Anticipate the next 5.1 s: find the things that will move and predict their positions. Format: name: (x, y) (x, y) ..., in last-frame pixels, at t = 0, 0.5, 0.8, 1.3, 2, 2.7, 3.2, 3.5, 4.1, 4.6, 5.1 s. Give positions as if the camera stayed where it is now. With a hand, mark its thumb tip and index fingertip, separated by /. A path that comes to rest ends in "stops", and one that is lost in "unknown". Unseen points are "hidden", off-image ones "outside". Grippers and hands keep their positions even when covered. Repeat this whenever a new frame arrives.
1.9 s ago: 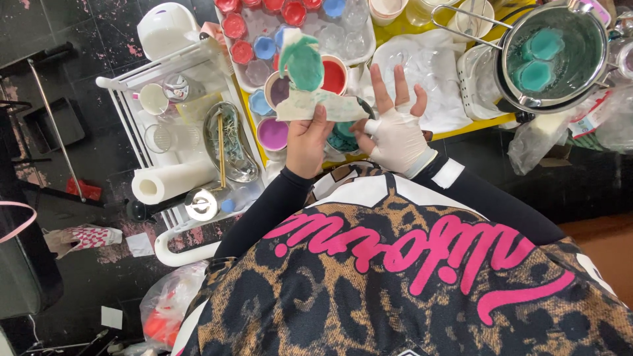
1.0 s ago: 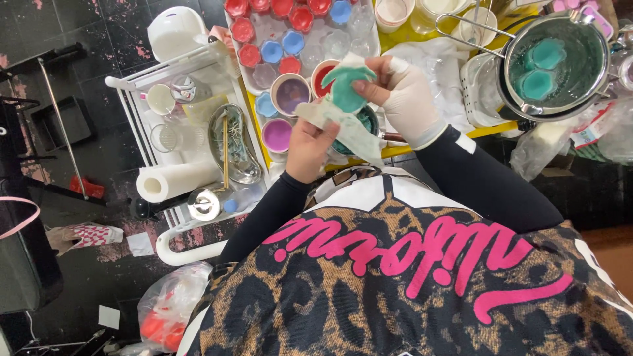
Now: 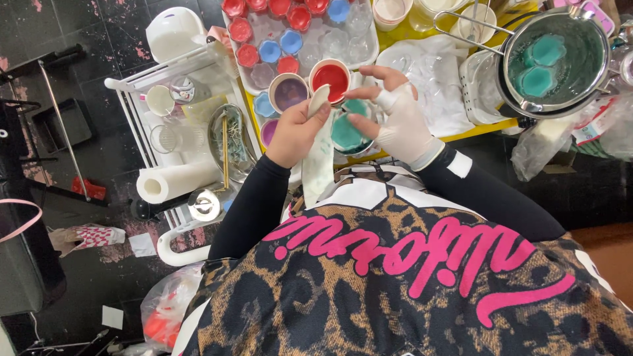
torn white paper strip with green stains: (318, 153) (321, 159) (323, 154) (297, 163) (305, 159) (295, 129) (300, 124) (294, 121) (304, 120) (297, 119) (291, 136)
teal wax disc on a torn paper cup base: (347, 133) (349, 140) (349, 137) (326, 140) (334, 139) (339, 121) (337, 124) (334, 118) (342, 127) (336, 120) (325, 119)
left hand: (326, 108)/(334, 109) (335, 114)/(342, 116) (333, 109)/(341, 110) (303, 116)/(311, 118) (312, 116)/(320, 116) (326, 119)/(343, 108) (321, 120)/(342, 117) (324, 118)/(339, 108) (339, 130)/(351, 128) (335, 124)/(344, 118) (338, 128)/(336, 115)
right hand: (352, 120)/(351, 96) (351, 126)/(352, 121) (352, 123)/(353, 120) (364, 134)/(364, 132) (359, 121)/(356, 90) (366, 115)/(371, 85) (367, 118)/(355, 96) (364, 125)/(364, 94) (381, 111)/(371, 117) (376, 109)/(369, 120) (359, 136)/(357, 123)

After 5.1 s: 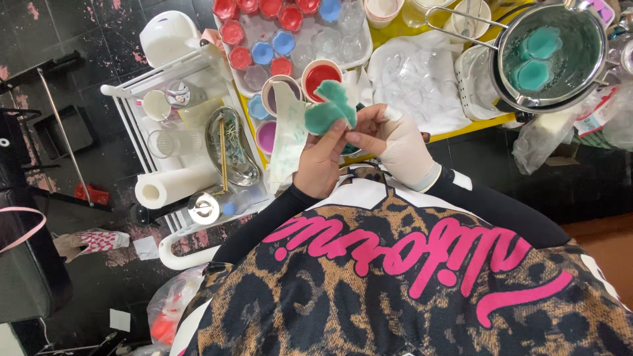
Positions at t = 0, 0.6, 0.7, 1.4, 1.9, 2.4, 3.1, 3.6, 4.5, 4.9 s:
torn white paper strip with green stains: (289, 136) (286, 124) (288, 123) (292, 120) (291, 121) (288, 123) (282, 127) (287, 127) (273, 125) (275, 121)
left hand: (335, 127)/(333, 114) (338, 126)/(341, 115) (340, 126)/(343, 115) (345, 139)/(345, 118) (348, 138)/(348, 120) (345, 138)/(345, 120) (340, 138)/(340, 122) (343, 148)/(342, 131) (329, 136)/(327, 122) (331, 134)/(327, 118)
right hand: (356, 135)/(354, 121) (367, 135)/(354, 124) (369, 137)/(354, 123) (369, 142)/(355, 132) (366, 138)/(358, 133) (359, 139)/(353, 133) (352, 137)/(350, 127) (364, 118)/(360, 116) (350, 135)/(355, 132) (357, 134)/(359, 126)

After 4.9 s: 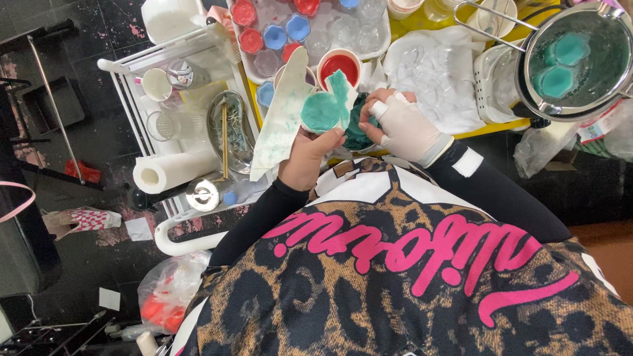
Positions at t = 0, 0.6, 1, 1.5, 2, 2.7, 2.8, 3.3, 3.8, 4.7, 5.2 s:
torn white paper strip with green stains: (281, 114) (283, 113) (300, 112) (288, 100) (293, 110) stops
teal wax disc on a torn paper cup base: (320, 112) (322, 112) (338, 123) (322, 122) (327, 130) (323, 131) (323, 130) (321, 130) (323, 128) (325, 130) (320, 126)
left hand: (337, 130)/(334, 114) (338, 132)/(333, 115) (346, 143)/(347, 123) (345, 124)/(340, 115) (348, 135)/(346, 119) (347, 126)/(349, 124) (346, 125)/(349, 123) (344, 126)/(351, 123) (347, 124)/(351, 116) (349, 125)/(355, 121) (343, 120)/(348, 118)
right hand: (363, 131)/(366, 123) (367, 131)/(371, 120) (376, 111)/(370, 114) (363, 132)/(368, 103) (368, 131)/(369, 125) (366, 139)/(359, 134) (366, 141)/(358, 135) (355, 134)/(351, 126) (355, 131)/(360, 128) (358, 133)/(364, 132) (357, 136)/(361, 134)

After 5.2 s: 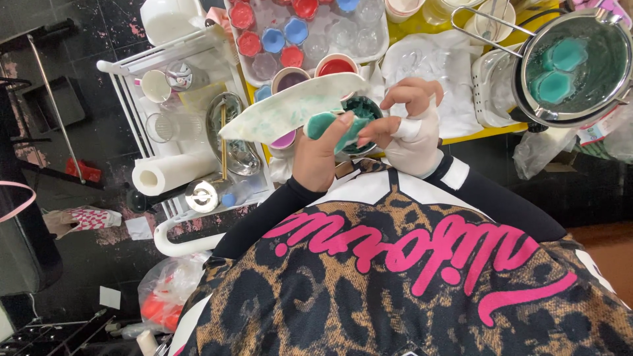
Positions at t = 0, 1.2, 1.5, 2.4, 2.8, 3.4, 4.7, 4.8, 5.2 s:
torn white paper strip with green stains: (292, 107) (293, 101) (295, 97) (301, 96) (304, 97) (306, 99) (297, 102) (294, 103) (302, 113)
teal wax disc on a torn paper cup base: (321, 126) (329, 116) (326, 119) (325, 119) (328, 121) (331, 125) (328, 123) (328, 123) (339, 121)
left hand: (344, 120)/(349, 118) (357, 123)/(347, 98) (356, 137)/(348, 104) (354, 137)/(352, 108) (356, 141)/(357, 114) (359, 143)/(354, 99) (359, 138)/(353, 101) (359, 135)/(350, 98) (342, 128)/(348, 99)
right hand: (358, 136)/(362, 134) (367, 119)/(365, 113) (367, 129)/(367, 126) (368, 131)/(364, 128) (364, 131)/(362, 130) (364, 132)/(359, 128) (366, 128)/(365, 116) (365, 129)/(376, 108) (360, 129)/(362, 119)

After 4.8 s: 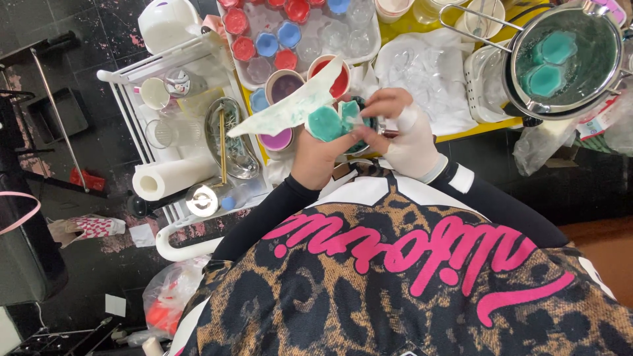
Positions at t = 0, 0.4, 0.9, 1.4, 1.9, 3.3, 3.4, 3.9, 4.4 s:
torn white paper strip with green stains: (291, 105) (299, 114) (282, 109) (280, 109) (292, 107) (304, 112) (305, 112) (306, 113) (309, 118)
teal wax disc on a torn paper cup base: (324, 124) (335, 122) (320, 118) (314, 119) (325, 122) (333, 132) (335, 132) stops
left hand: (355, 135)/(347, 98) (338, 129)/(345, 100) (312, 106)/(324, 99) (317, 110)/(323, 99) (352, 134)/(347, 114) (358, 143)/(359, 126) (360, 144)/(362, 125) (359, 144)/(362, 123) (363, 147)/(363, 136)
right hand: (362, 129)/(372, 108) (357, 129)/(358, 119) (355, 151)/(356, 143) (355, 121)/(355, 117) (360, 126)/(352, 121) (359, 122)/(360, 122) stops

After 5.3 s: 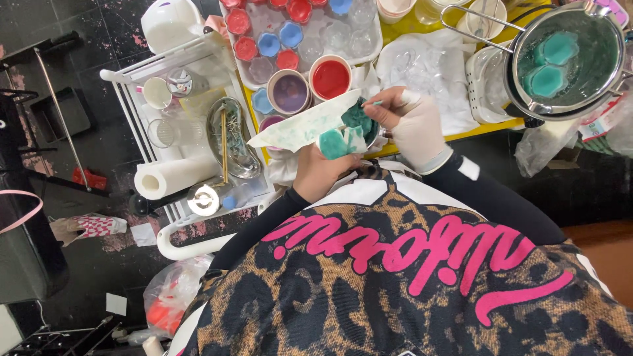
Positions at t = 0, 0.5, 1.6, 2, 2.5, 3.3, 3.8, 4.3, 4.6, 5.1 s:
torn white paper strip with green stains: (305, 125) (294, 122) (297, 120) (301, 121) (303, 122) (297, 121) (301, 123) (304, 124) (308, 127) (274, 133)
teal wax disc on a torn paper cup base: (332, 143) (322, 139) (327, 138) (331, 139) (331, 142) (326, 138) (330, 140) (332, 141) (334, 146) (308, 146)
left hand: (354, 158)/(353, 145) (349, 150)/(344, 130) (351, 148)/(351, 132) (355, 149)/(354, 133) (356, 153)/(356, 137) (351, 149)/(351, 134) (354, 151)/(353, 133) (358, 153)/(358, 139) (357, 157)/(358, 149) (334, 152)/(334, 143)
right hand: (371, 108)/(371, 104) (359, 132)/(366, 124) (356, 131)/(352, 132) (357, 127)/(356, 127) (355, 127)/(349, 127) (358, 135)/(348, 129) (356, 128)/(352, 128) (356, 125)/(351, 127) (358, 123)/(354, 124) (361, 129)/(362, 118)

